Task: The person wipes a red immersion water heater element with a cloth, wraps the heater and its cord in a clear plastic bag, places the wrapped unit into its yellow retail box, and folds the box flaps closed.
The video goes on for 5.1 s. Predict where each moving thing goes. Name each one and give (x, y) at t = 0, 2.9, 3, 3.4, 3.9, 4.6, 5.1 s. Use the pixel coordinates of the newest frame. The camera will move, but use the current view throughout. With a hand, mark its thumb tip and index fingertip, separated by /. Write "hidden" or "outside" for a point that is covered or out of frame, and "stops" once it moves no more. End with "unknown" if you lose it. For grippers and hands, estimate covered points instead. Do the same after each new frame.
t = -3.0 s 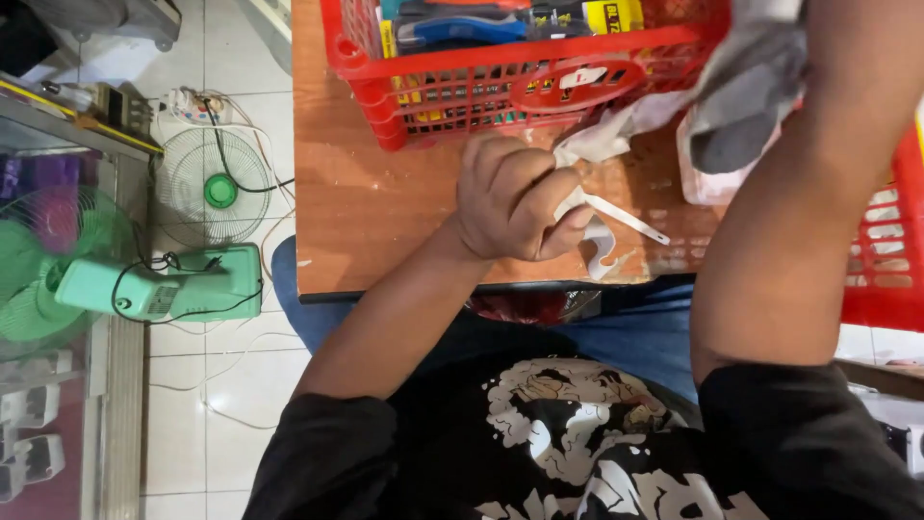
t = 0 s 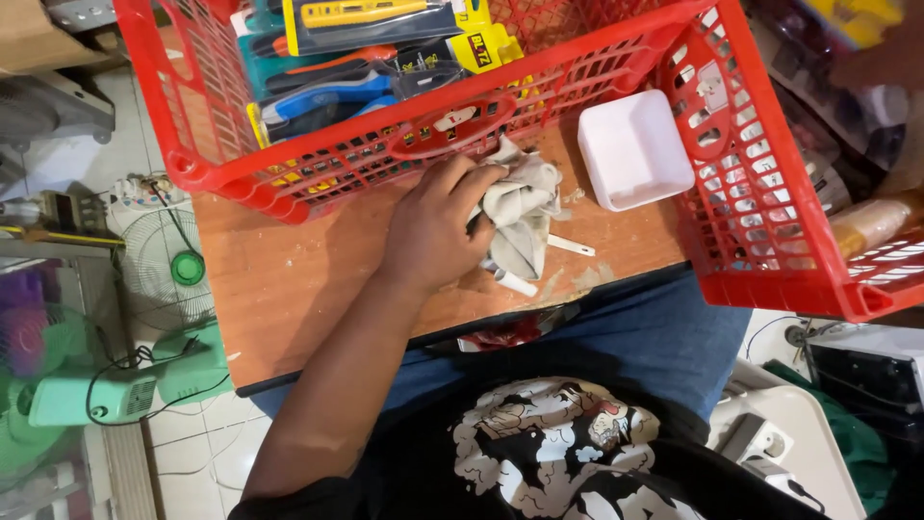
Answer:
beige cloth rag: (520, 209) (520, 209) (520, 209) (520, 210) (495, 171) (478, 164) (497, 182)
left hand: (485, 213)/(504, 172) (485, 211)/(502, 172) (485, 211)/(502, 172) (483, 207)/(501, 165) (442, 154)/(444, 114) (321, 154)/(442, 117) (377, 185)/(467, 147)

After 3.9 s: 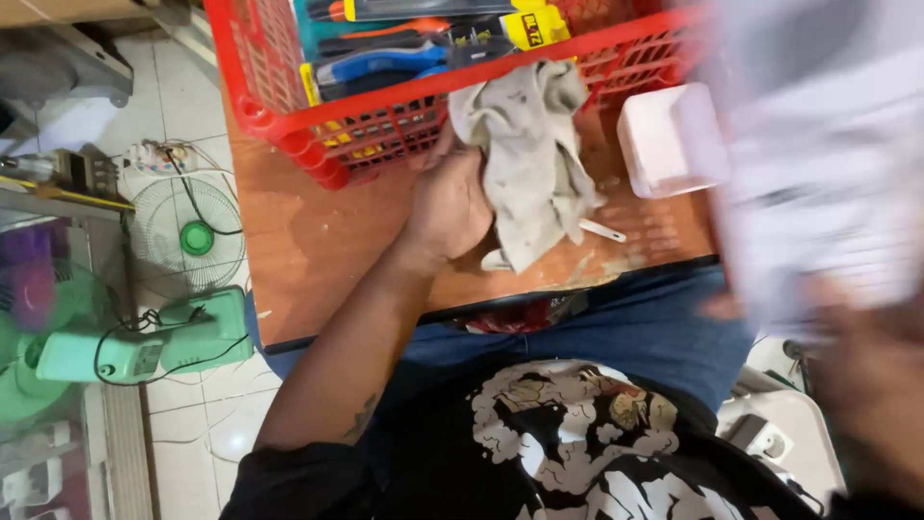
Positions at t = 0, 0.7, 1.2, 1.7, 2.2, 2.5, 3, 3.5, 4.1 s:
beige cloth rag: (531, 156) (529, 142) (546, 160) (558, 156) (541, 217) (539, 212) (621, 198) (614, 191) (679, 225)
packaged taper file: hidden (557, 179) (552, 162) (544, 149) (543, 156) (544, 149) (542, 158) (538, 151) (561, 124)
left hand: (480, 136)/(486, 96) (371, 121)/(500, 91) (425, 155)/(519, 123) (556, 191)/(567, 174) (545, 177)/(560, 148) (542, 175)/(556, 143) (554, 212)/(563, 171) (531, 171)/(558, 172) (539, 175)/(530, 204)

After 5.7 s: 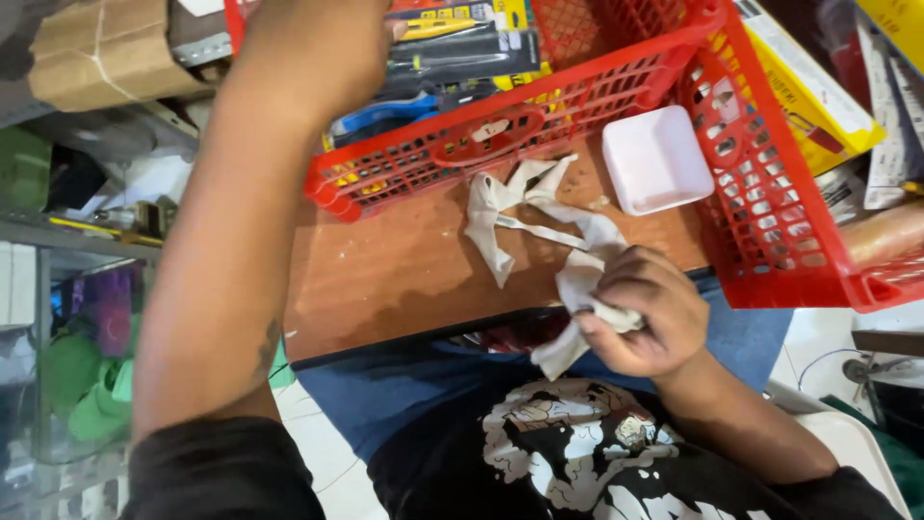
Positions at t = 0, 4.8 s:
beige cloth rag: (580, 267) (525, 196)

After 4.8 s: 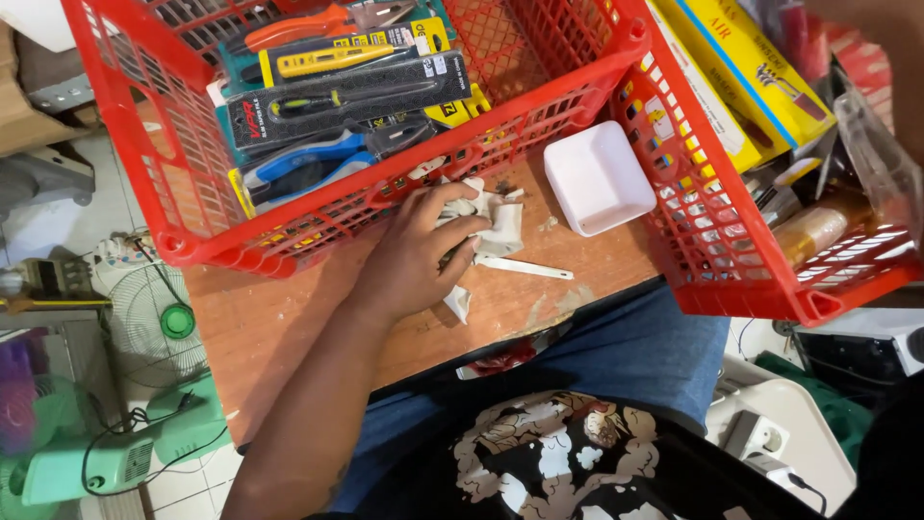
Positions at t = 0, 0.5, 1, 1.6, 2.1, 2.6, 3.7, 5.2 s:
red-handled immersion heater with cord: hidden hidden hidden (472, 297) (462, 332) (450, 307) (503, 306) (543, 210)
clear plastic bag: hidden hidden hidden (440, 341) (442, 375) (438, 353) (467, 337) (287, 386)
left hand: (470, 241)/(487, 227) (475, 242)/(491, 224) (491, 242)/(482, 203) (467, 345)/(465, 299) (472, 369)/(448, 304) (478, 350)/(440, 299) (451, 375)/(432, 319) (469, 312)/(392, 250)

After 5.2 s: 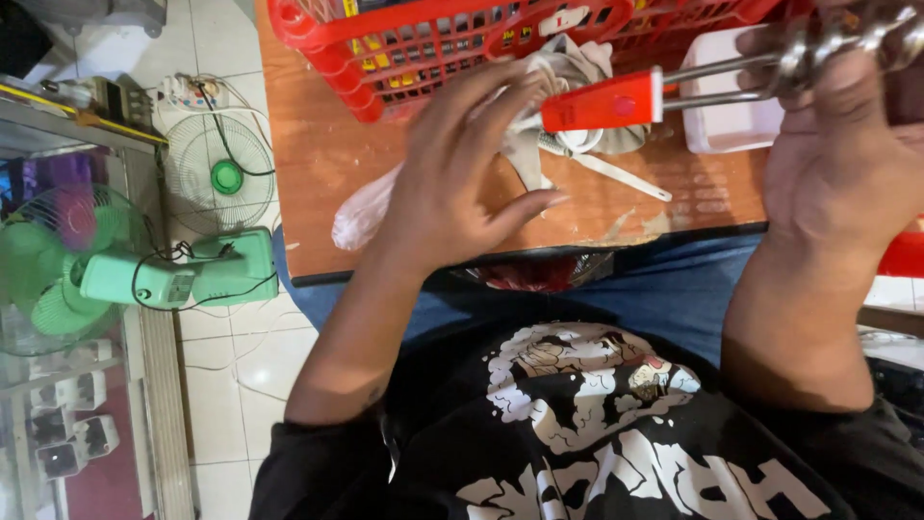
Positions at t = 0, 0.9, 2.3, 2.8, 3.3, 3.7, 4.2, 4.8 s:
beige cloth rag: (575, 79) (575, 79) (735, 78) (672, 85) (630, 129) (599, 127) stops
red-handled immersion heater with cord: (686, 90) (454, 58) (581, 146) (603, 115) (507, 107) (520, 106) (560, 89) (543, 86)
left hand: (566, 187)/(521, 77) (476, 103)/(461, 35) (591, 161)/(600, 131) (587, 160)/(579, 96) (517, 120)/(542, 95) (521, 116)/(532, 80) (545, 133)/(548, 73) (535, 137)/(536, 82)
right hand: (862, 47)/outside (648, 84)/(668, 33) outside/(698, 14) (738, 1)/(757, 9) (621, 121)/(673, 81) (543, 343)/(555, 344) (511, 259)/(497, 242) (532, 246)/(533, 211)

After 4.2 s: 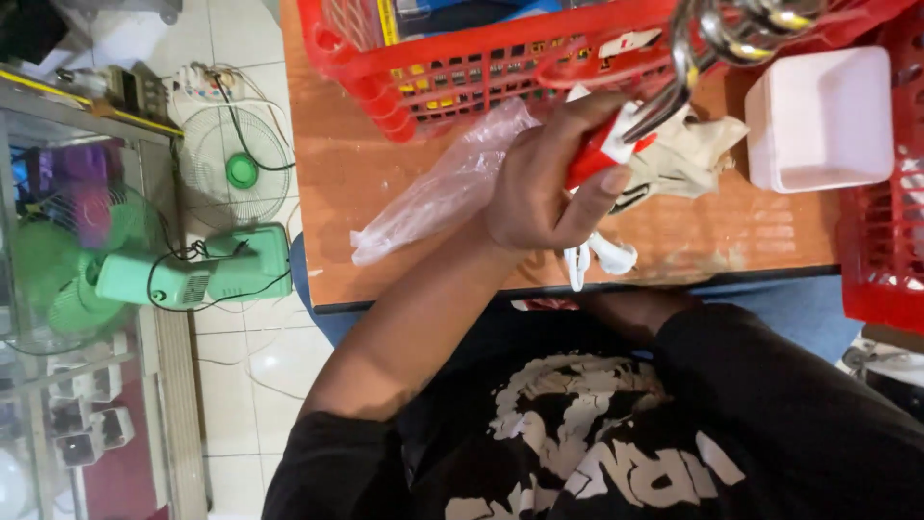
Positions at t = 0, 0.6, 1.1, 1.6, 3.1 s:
beige cloth rag: (679, 152) (679, 152) (679, 152) (679, 152) (832, 127)
red-handled immersion heater with cord: (635, 123) (617, 119) (606, 109) (615, 127) (596, 105)
thin white plastic brush: hidden hidden outside (797, 112) hidden
left hand: (615, 171)/(621, 103) (605, 177)/(606, 112) (592, 164)/(585, 97) (603, 175)/(598, 108) (576, 154)/(599, 105)
right hand: (548, 285)/(534, 266) (571, 272)/(570, 231) outside (819, 163)/(855, 145) (856, 43)/(904, 5)

